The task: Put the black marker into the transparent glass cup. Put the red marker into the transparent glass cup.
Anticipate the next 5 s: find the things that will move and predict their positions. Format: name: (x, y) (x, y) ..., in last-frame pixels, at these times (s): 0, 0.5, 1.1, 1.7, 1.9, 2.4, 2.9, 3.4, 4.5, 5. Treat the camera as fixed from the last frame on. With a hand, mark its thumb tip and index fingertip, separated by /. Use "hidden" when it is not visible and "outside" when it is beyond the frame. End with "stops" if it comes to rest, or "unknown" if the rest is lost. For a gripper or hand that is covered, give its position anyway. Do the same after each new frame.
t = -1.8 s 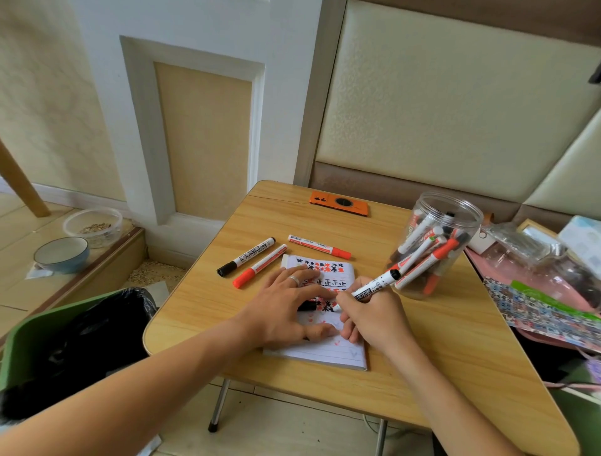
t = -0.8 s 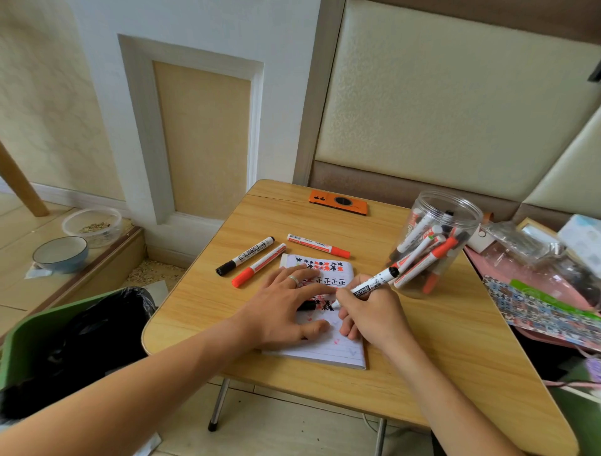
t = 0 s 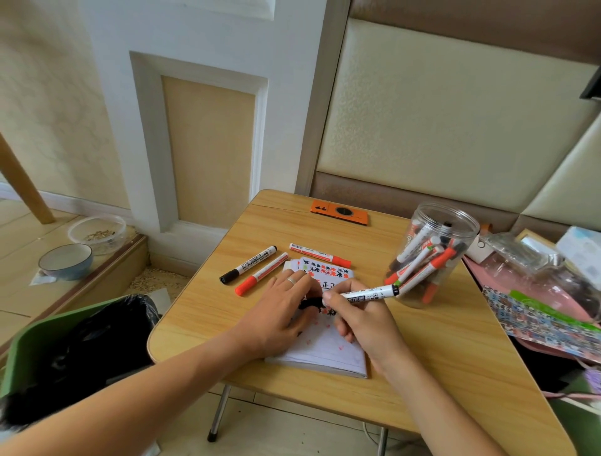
white marker with black cap: (361, 296) (337, 296) (326, 299) (330, 294) (381, 236) (419, 236) hidden hidden hidden hidden
white marker with red cap: (319, 256) (319, 256) (319, 256) (319, 256) (319, 256) (319, 256) (319, 256) (320, 255) (341, 301) (325, 301)
left hand: (313, 308)/(318, 300) (315, 293)/(316, 291) (314, 299)/(310, 295) (319, 299)/(309, 299) (318, 309)/(317, 281) (312, 309)/(324, 290) (312, 310)/(323, 292) (314, 314)/(322, 291) (319, 295)/(315, 304) (312, 296)/(309, 305)
right hand: (324, 292)/(331, 301) (349, 283)/(346, 285) (322, 306)/(328, 300) (342, 287)/(342, 284) (403, 224)/(410, 217) (444, 199)/(433, 201) (398, 208)/(392, 207) (328, 256)/(330, 252) (327, 305)/(330, 298) (323, 310)/(319, 300)

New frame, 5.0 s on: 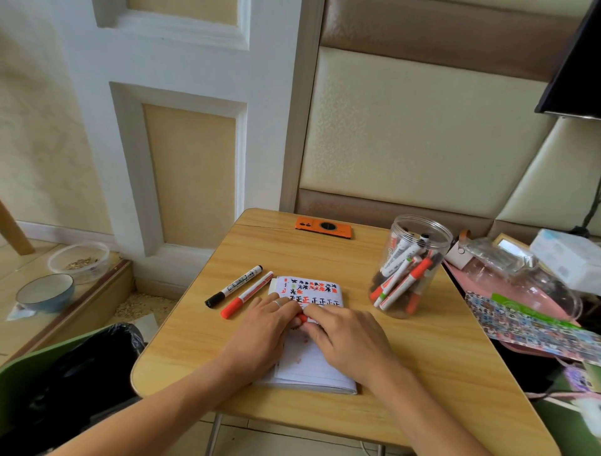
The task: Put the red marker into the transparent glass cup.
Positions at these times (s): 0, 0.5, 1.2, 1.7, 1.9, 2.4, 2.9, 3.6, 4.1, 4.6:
white marker with red cap: (310, 319) (333, 305) (367, 301) (366, 315) (362, 316) (358, 317) stops
left hand: (298, 314)/(295, 323) (298, 312)/(293, 313) (320, 341)/(321, 310) (320, 353)/(322, 314) (319, 353)/(321, 315) (319, 353)/(324, 318) (319, 353)/(324, 319) (319, 353)/(323, 318) (318, 352)/(324, 319) (300, 339)/(301, 316)
right hand: (307, 328)/(304, 318) (325, 305)/(328, 303) (343, 296)/(343, 292) (333, 317)/(343, 322) (330, 320)/(343, 325) (329, 322)/(340, 325) (331, 319)/(340, 324) (329, 321)/(339, 326) (335, 319)/(342, 324) (328, 321)/(337, 326)

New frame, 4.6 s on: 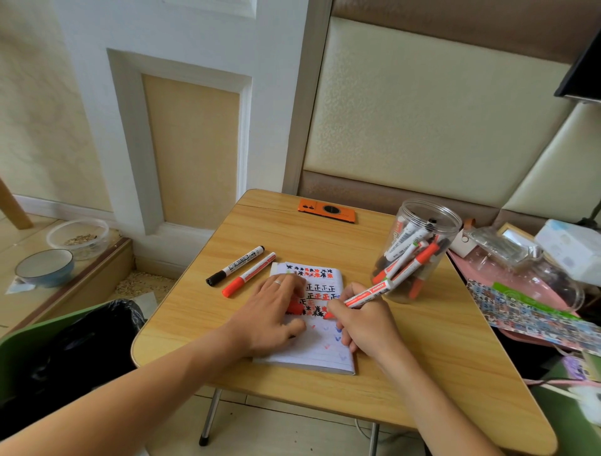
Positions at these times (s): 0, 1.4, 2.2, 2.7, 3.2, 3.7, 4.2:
white marker with red cap: (360, 298) (328, 291) (312, 301) (313, 300) (415, 203) (424, 202) (400, 230)
left hand: (302, 319)/(303, 297) (300, 296)/(303, 291) (306, 303)/(304, 295) (305, 303)/(305, 296) (294, 301)/(303, 293) stops
right hand: (330, 303)/(339, 308) (336, 283)/(342, 286) (311, 303)/(315, 302) (319, 300)/(319, 301) (436, 189)/(443, 179) (439, 185)/(436, 168) (420, 199)/(415, 192)

